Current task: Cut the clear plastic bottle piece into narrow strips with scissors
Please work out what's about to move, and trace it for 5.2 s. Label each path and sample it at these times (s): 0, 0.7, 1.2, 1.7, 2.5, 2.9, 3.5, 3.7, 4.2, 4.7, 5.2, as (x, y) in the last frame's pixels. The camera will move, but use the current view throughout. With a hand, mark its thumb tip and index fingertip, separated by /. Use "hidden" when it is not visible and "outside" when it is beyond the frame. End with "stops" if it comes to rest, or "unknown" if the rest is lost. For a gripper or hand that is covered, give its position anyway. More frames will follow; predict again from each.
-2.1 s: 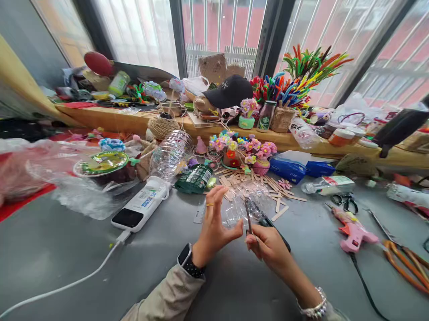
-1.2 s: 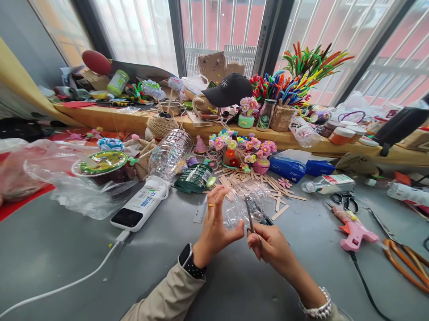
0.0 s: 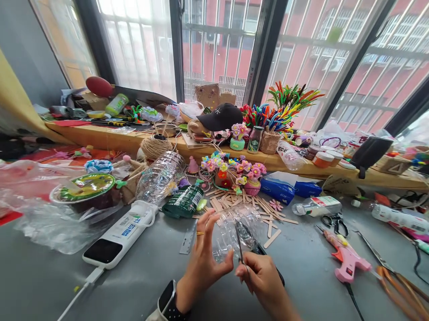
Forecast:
left hand: (225, 250)/(220, 218) (223, 249)/(220, 217) (224, 249)/(219, 217) (226, 252)/(220, 219) (231, 251)/(212, 210) (228, 242)/(213, 211) (228, 243)/(215, 212) stops
right hand: (235, 263)/(245, 283) (237, 264)/(242, 281) (233, 263)/(246, 282) (230, 265)/(248, 285) (231, 264)/(247, 285) (229, 267)/(246, 287) (228, 266)/(247, 287) (229, 267)/(246, 288) (230, 272)/(242, 289) (234, 274)/(244, 290) (242, 278)/(240, 297)

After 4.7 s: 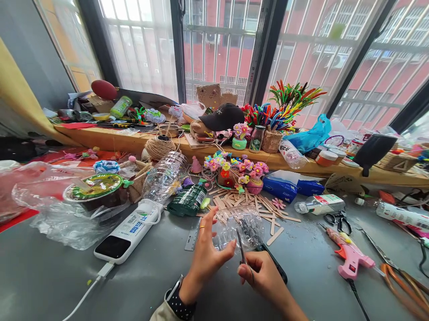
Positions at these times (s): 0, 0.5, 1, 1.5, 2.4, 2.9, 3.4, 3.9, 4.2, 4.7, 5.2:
left hand: (230, 241)/(218, 209) (233, 242)/(220, 210) (230, 241)/(219, 208) (230, 241)/(220, 210) (232, 243)/(222, 210) (233, 245)/(223, 212) (234, 247)/(225, 213) (233, 246)/(225, 213) (233, 250)/(225, 214) (233, 250)/(223, 214) (231, 247)/(224, 215)
right hand: (238, 267)/(247, 283) (246, 270)/(244, 289) (241, 270)/(242, 287) (240, 271)/(247, 282) (237, 269)/(251, 279) (237, 271)/(251, 283) (236, 269)/(255, 281) (233, 264)/(259, 281) (235, 268)/(258, 284) (237, 268)/(254, 282) (243, 278)/(253, 283)

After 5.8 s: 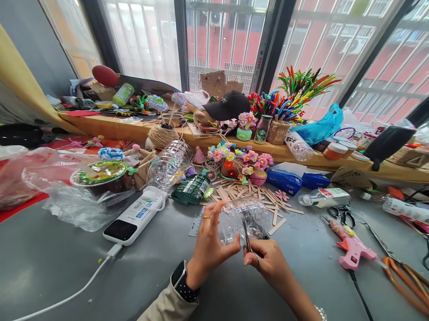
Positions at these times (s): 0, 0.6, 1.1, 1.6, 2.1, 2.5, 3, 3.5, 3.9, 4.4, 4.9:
right hand: (244, 258)/(256, 265) (240, 251)/(253, 271) (240, 251)/(259, 268) (240, 256)/(255, 266) (237, 254)/(259, 262) (239, 252)/(257, 268) (237, 259)/(263, 266) (236, 257)/(258, 270) (236, 257)/(261, 267) (239, 257)/(257, 268) (246, 257)/(253, 274)

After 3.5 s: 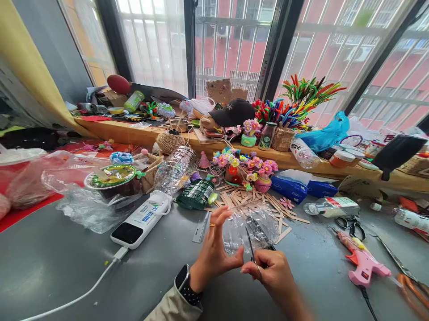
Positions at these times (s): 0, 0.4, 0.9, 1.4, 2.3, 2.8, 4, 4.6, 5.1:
clear plastic bottle piece: (249, 231) (249, 230) (248, 232) (249, 232) (233, 211) (239, 228) (234, 205) (225, 209) (219, 212)
small silver scissors: (252, 251) (252, 251) (255, 250) (256, 250) (265, 271) (305, 238) (296, 232) (294, 236) (294, 233)
left hand: (237, 247)/(232, 214) (239, 249)/(233, 214) (238, 249)/(233, 215) (239, 247)/(232, 214) (227, 219)/(211, 193) (236, 219)/(221, 198) (234, 207)/(223, 176) (245, 221)/(224, 184) (228, 228)/(204, 183)
right hand: (241, 265)/(263, 280) (241, 265)/(266, 277) (244, 265)/(262, 278) (251, 265)/(258, 285) (269, 298)/(272, 302) (281, 238)/(266, 217) (274, 226)/(278, 234) (281, 237)/(294, 232) (280, 236)/(291, 232)

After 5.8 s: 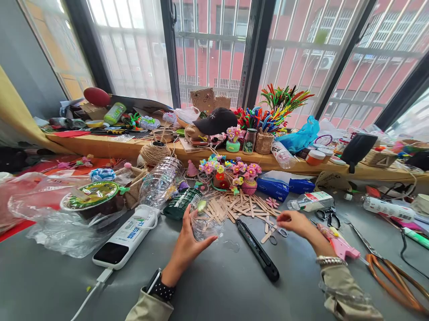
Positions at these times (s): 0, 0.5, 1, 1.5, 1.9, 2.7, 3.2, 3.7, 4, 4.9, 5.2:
clear plastic bottle piece: (205, 223) (204, 221) (199, 214) (198, 212) (198, 213) (199, 215) (199, 213) (197, 210) (198, 211) (201, 217) (205, 226)
white tissue: hidden (272, 174) (236, 198) (230, 238) (231, 244) (229, 250) (231, 246) (228, 247) (233, 242) (241, 248) (240, 250)
left hand: (213, 234)/(189, 205) (208, 233)/(186, 206) (205, 226)/(178, 204) (206, 226)/(180, 204) (206, 226)/(180, 204) (207, 228)/(181, 205) (208, 227)/(183, 204) (206, 226)/(180, 205) (208, 227)/(181, 205) (206, 227)/(182, 205) (205, 228)/(185, 205)
right hand: (279, 223)/(278, 222) (278, 174)/(277, 172) (257, 211)/(260, 203) (226, 255)/(226, 255) (213, 262)/(218, 235) (231, 260)/(231, 239) (238, 270)/(225, 251) (237, 256)/(226, 253) (238, 259)/(227, 239) (241, 267)/(231, 247) (242, 269)/(231, 249)

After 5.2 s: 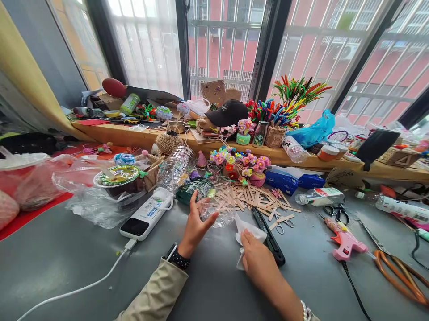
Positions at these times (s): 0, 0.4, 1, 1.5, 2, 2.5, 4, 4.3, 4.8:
clear plastic bottle piece: (216, 210) (223, 214) (242, 209) (241, 204) (241, 203) (224, 193) stops
white tissue: (247, 235) (251, 250) stops
left hand: (215, 212)/(197, 191) (226, 219)/(207, 192) (249, 229)/(228, 192) (244, 221)/(221, 193) (243, 223)/(227, 198) (218, 203)/(218, 193) stops
right hand: (249, 252)/(238, 234) (242, 215)/(253, 192) (253, 191)/(259, 184) (261, 189)/(257, 187) (261, 187)/(256, 187) (286, 211)/(288, 216) (283, 224)/(289, 221) (287, 226)/(290, 222) unknown

